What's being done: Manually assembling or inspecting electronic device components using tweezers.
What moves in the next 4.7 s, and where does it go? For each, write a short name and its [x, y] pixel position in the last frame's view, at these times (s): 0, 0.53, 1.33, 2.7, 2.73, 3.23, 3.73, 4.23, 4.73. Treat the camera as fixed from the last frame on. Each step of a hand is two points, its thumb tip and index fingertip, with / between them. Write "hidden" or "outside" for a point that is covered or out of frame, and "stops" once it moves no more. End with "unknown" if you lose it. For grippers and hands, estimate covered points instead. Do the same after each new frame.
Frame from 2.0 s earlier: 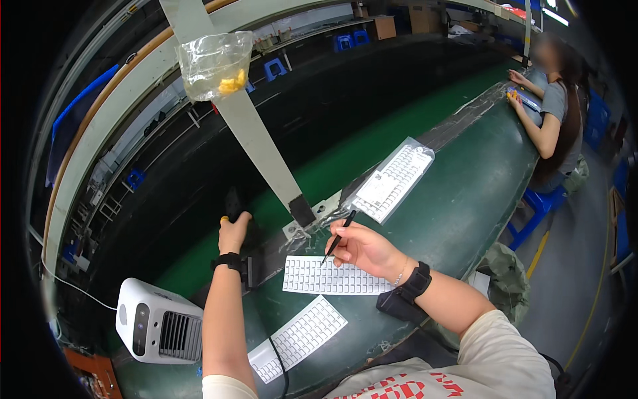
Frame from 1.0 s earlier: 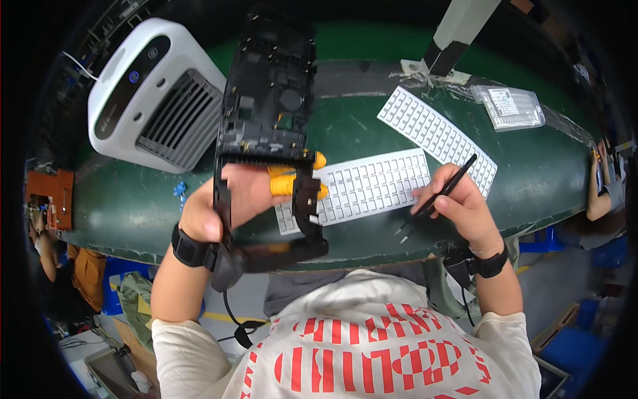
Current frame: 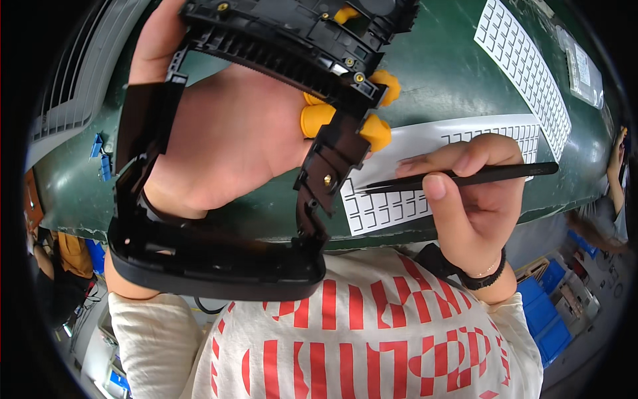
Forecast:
black plastic device housing: [270, 6] [283, 38] outside [352, 8] [353, 8] [348, 12] [343, 15] [342, 15] outside
black tweezers: [459, 179] [470, 178] [497, 52] [477, 71] [478, 72] [473, 70] [469, 70] [464, 70] [487, 57]
small black U-shaped sticker: [349, 188] [370, 209] [364, 84] [301, 110] [301, 110] [299, 110] [296, 112] [294, 114] [296, 128]
right hand: [425, 183]/[458, 160] [458, 173]/[484, 157] [517, 30]/[512, 21] [496, 42]/[515, 28] [497, 41]/[514, 27] [491, 35]/[509, 27] [485, 32]/[507, 27] [480, 47]/[504, 31] [533, 50]/[531, 30]

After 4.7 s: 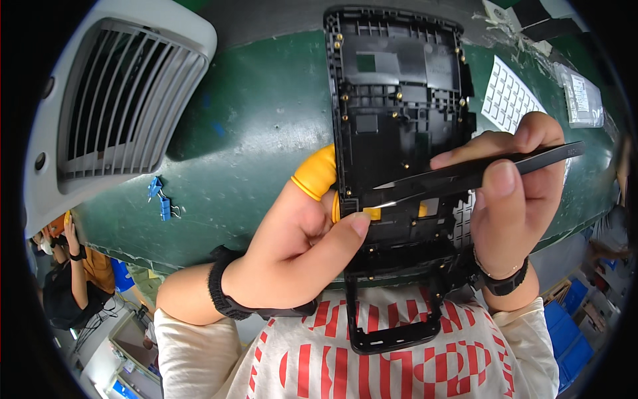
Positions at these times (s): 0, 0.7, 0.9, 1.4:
black plastic device housing: [399, 172] [452, 2] outside outside
black tweezers: [478, 172] [591, 176] [577, 164] [585, 171]
left hand: [361, 219]/[371, 140] [389, 36]/[369, 4] outside [436, 130]/[467, 179]
right hand: [506, 170]/[515, 136] [588, 173]/[602, 161] [571, 162]/[583, 148] [585, 170]/[593, 155]

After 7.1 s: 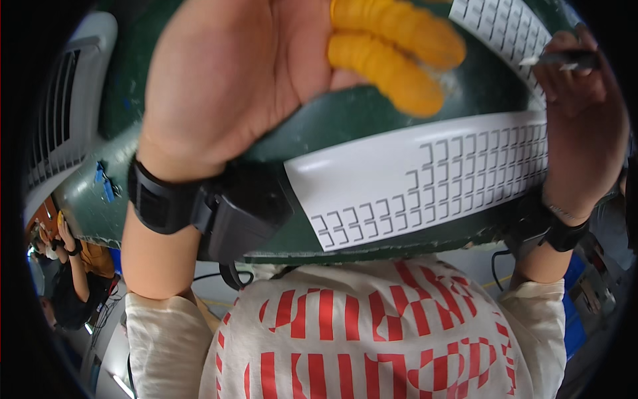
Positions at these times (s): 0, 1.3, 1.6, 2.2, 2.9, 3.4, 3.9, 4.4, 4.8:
black tweezers: [563, 60] [537, 63] [536, 66] [529, 72] [542, 81] [593, 148] [590, 169] [565, 122] [611, 171]
right hand: [592, 79]/[558, 40] [543, 57]/[544, 52] [543, 56]/[545, 51] [537, 60]/[539, 54] [550, 70]/[548, 58] [583, 159]/[595, 125] [565, 195]/[594, 156] [548, 135]/[564, 100] [595, 193]/[614, 156]

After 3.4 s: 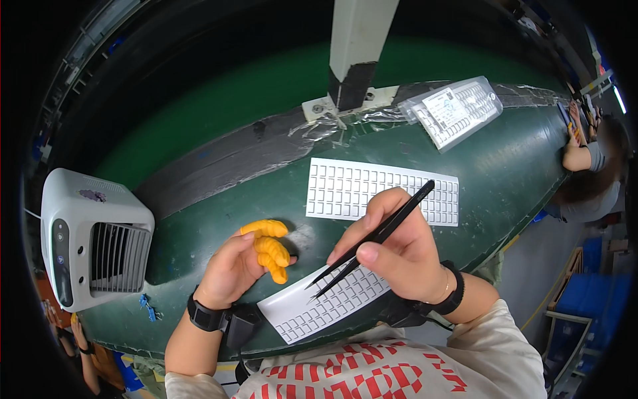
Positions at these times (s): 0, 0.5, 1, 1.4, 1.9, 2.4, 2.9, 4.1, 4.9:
black tweezers: [373, 239] [376, 251] [360, 235] [384, 244] [354, 237] [329, 264] [342, 248] [338, 253] [337, 254]
partly used white sticker sheet: [327, 299] [327, 299] [327, 299] [327, 299] [327, 299] [327, 299] [326, 276] [345, 272] [345, 272]
left hand: [249, 233]/[283, 228] [242, 238]/[274, 233] [244, 238]/[276, 233] [247, 230]/[278, 228] [228, 233]/[282, 228] [221, 208]/[278, 204] [210, 208]/[276, 212] unknown
right hand: [361, 252]/[372, 226] [356, 274]/[367, 246] [347, 250]/[354, 226] [366, 265]/[378, 237] [358, 222]/[351, 213] [325, 265]/[326, 246] [337, 241]/[338, 226] [334, 248]/[334, 233] [333, 250]/[333, 233]

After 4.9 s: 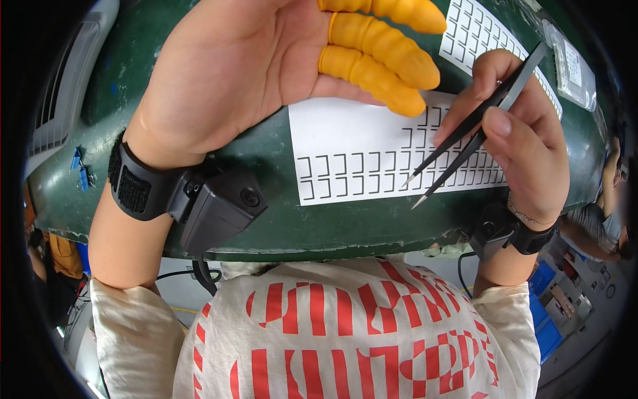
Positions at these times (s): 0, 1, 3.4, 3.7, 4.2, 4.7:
black tweezers: [480, 123] [481, 124] [546, 79] [554, 80] [561, 94] [558, 92]
small black U-shaped sticker: hidden hidden [430, 47] [419, 39] [417, 50] [415, 60]
right hand: [496, 114]/[475, 85] [515, 132]/[491, 90] [563, 75]/[567, 72] [573, 80]/[569, 66] [557, 91]/[576, 80] [557, 86]/[575, 79]

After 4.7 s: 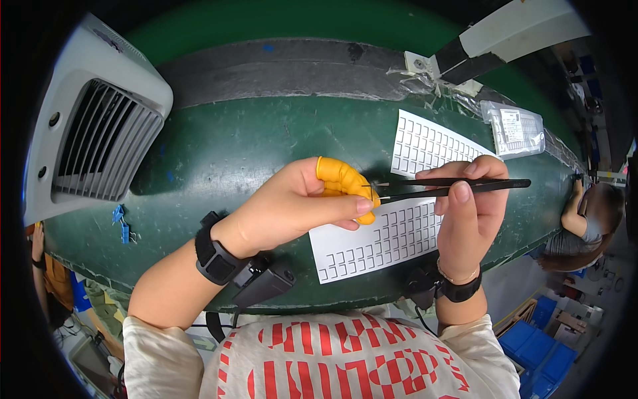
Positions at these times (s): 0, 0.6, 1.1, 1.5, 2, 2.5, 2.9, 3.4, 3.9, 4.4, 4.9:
black tweezers: [454, 187] [448, 185] [451, 189] [450, 188] [423, 192] [423, 190] [422, 190] [421, 190] [421, 191] [417, 191] hidden
small black U-shaped sticker: [368, 192] [369, 193] [373, 197] [374, 198] [348, 221] [350, 221] [350, 223] stops
left hand: [363, 204]/[369, 194] [365, 206]/[368, 198] [367, 213]/[373, 196] [366, 213]/[375, 191] [364, 219]/[379, 198] [365, 215]/[379, 198] [357, 217]/[379, 198] [359, 218]/[380, 198] unknown
right hand: [451, 185]/[470, 171] [452, 175]/[463, 168] [449, 183]/[468, 174] [456, 180]/[470, 172] [429, 182]/[431, 171] [430, 183]/[430, 170] stops

